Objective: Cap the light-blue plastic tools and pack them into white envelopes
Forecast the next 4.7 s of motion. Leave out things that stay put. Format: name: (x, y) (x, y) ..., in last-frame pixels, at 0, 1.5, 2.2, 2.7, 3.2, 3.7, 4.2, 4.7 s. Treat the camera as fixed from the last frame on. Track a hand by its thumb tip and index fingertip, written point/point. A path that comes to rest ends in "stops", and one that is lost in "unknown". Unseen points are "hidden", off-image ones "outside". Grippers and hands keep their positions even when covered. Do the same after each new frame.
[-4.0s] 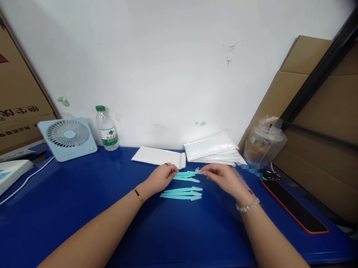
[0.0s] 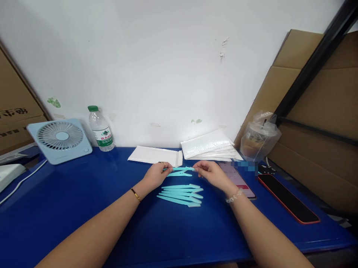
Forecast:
bunch of light-blue plastic tools: (181, 194) (181, 194) (181, 194) (181, 194) (181, 194) (183, 188) (183, 189) (186, 183)
light-blue plastic tool: (180, 169) (182, 183) (182, 183) hidden hidden hidden hidden hidden
small clear plastic cap: (194, 169) (195, 182) hidden hidden hidden hidden hidden hidden
small clear plastic cap: hidden hidden (198, 168) (195, 164) (190, 169) hidden hidden hidden
left hand: (172, 169)/(172, 173) (172, 173)/(170, 173) (171, 175)/(172, 177) (171, 169)/(170, 174) (172, 170)/(172, 174) (178, 199)/(180, 178) (178, 192)/(178, 186) (187, 189)/(181, 190)
right hand: (196, 170)/(193, 170) (193, 170)/(191, 172) (202, 167)/(201, 168) (198, 164)/(196, 165) (192, 168)/(190, 171) (190, 193)/(187, 177) (191, 192)/(185, 186) (189, 183)/(185, 160)

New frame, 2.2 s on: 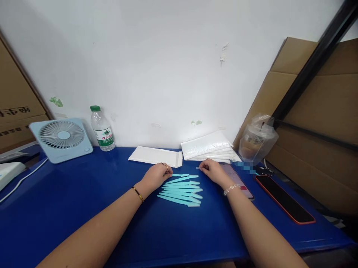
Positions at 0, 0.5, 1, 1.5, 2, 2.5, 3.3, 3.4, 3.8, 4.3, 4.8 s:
white padded envelope: (156, 156) (156, 156) (156, 156) (156, 156) (156, 156) (156, 156) (154, 161) (153, 169) (160, 182) (175, 187) (177, 173)
bunch of light-blue plastic tools: (181, 192) (181, 192) (181, 192) (183, 187) (183, 188) (187, 181) (213, 168) (221, 169) (223, 175) (223, 173) (220, 150)
small clear plastic cap: (197, 168) (195, 165) (190, 169) hidden hidden hidden hidden hidden hidden hidden hidden
left hand: (171, 175)/(172, 177) (171, 169)/(170, 174) (172, 170)/(173, 174) (179, 199)/(180, 177) (178, 192)/(178, 186) (187, 188)/(182, 189) (171, 185)/(167, 165) (172, 199)/(169, 172) (168, 197)/(164, 164) (179, 193)/(178, 169) (181, 177)/(176, 159)
right hand: (202, 168)/(200, 169) (198, 164)/(196, 165) (192, 168)/(190, 171) (190, 192)/(187, 177) (191, 192)/(185, 186) (190, 182)/(186, 160) (207, 159)/(204, 167) (215, 159)/(211, 166) (221, 160)/(217, 167) (222, 159)/(218, 165) (201, 143)/(197, 151)

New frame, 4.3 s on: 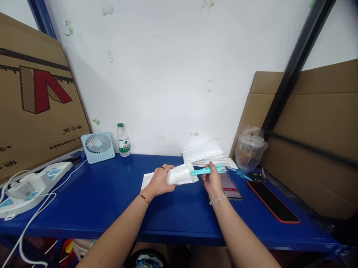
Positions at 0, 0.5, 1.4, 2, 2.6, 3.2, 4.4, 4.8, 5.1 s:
white padded envelope: (171, 177) (171, 166) (164, 166) (156, 156) (153, 155) (165, 153) stops
white padded envelope: (202, 152) (202, 152) (202, 152) (202, 152) (193, 152) (170, 151) (154, 141) (137, 152) (147, 160)
bunch of light-blue plastic tools: (207, 170) (194, 150) hidden hidden hidden hidden hidden hidden hidden
bunch of light-blue plastic tools: hidden hidden hidden hidden hidden hidden (180, 172) (181, 180) (179, 184)
left hand: (176, 185)/(176, 168) (177, 173)/(174, 160) (174, 174)/(178, 156) (145, 153)/(142, 152) (155, 162)/(155, 156) (159, 151)/(174, 157) (158, 139)/(154, 135) (129, 146)/(133, 143) (138, 154)/(142, 151)
right hand: (210, 162)/(207, 167) (186, 147)/(185, 152) (179, 164)/(176, 152) (178, 152)/(178, 157) (200, 142)/(207, 136) (188, 153)/(185, 153) (184, 163)/(184, 172) (191, 168)/(193, 178) (188, 169)/(188, 172)

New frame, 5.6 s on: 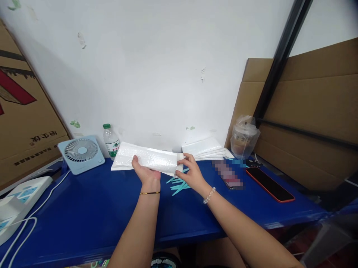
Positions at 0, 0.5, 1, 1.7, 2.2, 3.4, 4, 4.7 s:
white padded envelope: (147, 159) (147, 160) (146, 162) (133, 177) stops
left hand: (136, 156)/(142, 149) (140, 158)/(147, 152) (137, 159)/(142, 155) (123, 175)/(102, 181) (174, 177)/(174, 174) (180, 181)/(178, 182) (179, 177)/(178, 173) (184, 179)/(181, 181)
right hand: (176, 171)/(177, 165) (175, 175)/(172, 173) (171, 179)/(171, 181) (188, 192)/(181, 168) (192, 183)/(186, 172) (191, 177)/(192, 177) (193, 174)/(193, 172) (195, 178)/(196, 177)

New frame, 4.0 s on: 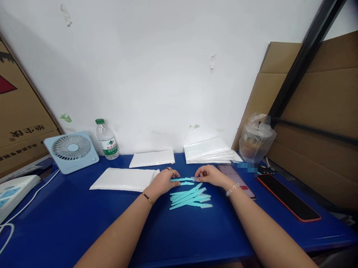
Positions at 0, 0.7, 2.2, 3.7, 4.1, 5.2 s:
left hand: (180, 183)/(179, 178) (186, 187)/(183, 187) (182, 186)/(185, 180) (184, 185)/(183, 178) (190, 197)/(186, 196) (183, 190)/(183, 180)
right hand: (196, 180)/(196, 177) (199, 185)/(200, 184) (201, 184)/(202, 180) (202, 182)/(202, 178) (206, 196)/(205, 194) (204, 180)/(204, 177)

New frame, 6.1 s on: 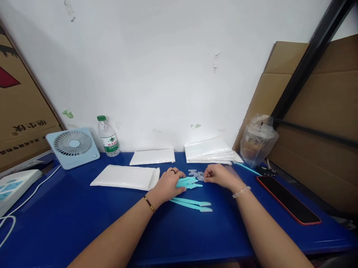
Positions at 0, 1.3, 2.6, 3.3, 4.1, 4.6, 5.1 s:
light-blue plastic tool: (191, 202) (188, 177) hidden hidden hidden hidden hidden
light-blue plastic tool: (192, 206) (192, 206) (184, 171) (185, 172) (188, 201) stops
small clear plastic cap: hidden hidden (198, 165) (195, 171) (200, 204) stops
small clear plastic cap: hidden hidden hidden hidden (202, 177) (200, 170) (192, 170)
left hand: (185, 187)/(185, 178) (179, 179)/(182, 180) (178, 172)/(178, 173) (181, 174)/(180, 175) (181, 185)/(181, 183) (179, 175)/(178, 180) (181, 174)/(182, 178)
right hand: (205, 180)/(206, 178) (204, 180)/(202, 179) (202, 164)/(202, 168) (197, 169)/(197, 174) (207, 181)/(206, 182) (202, 168)/(202, 170) (197, 169)/(198, 174)

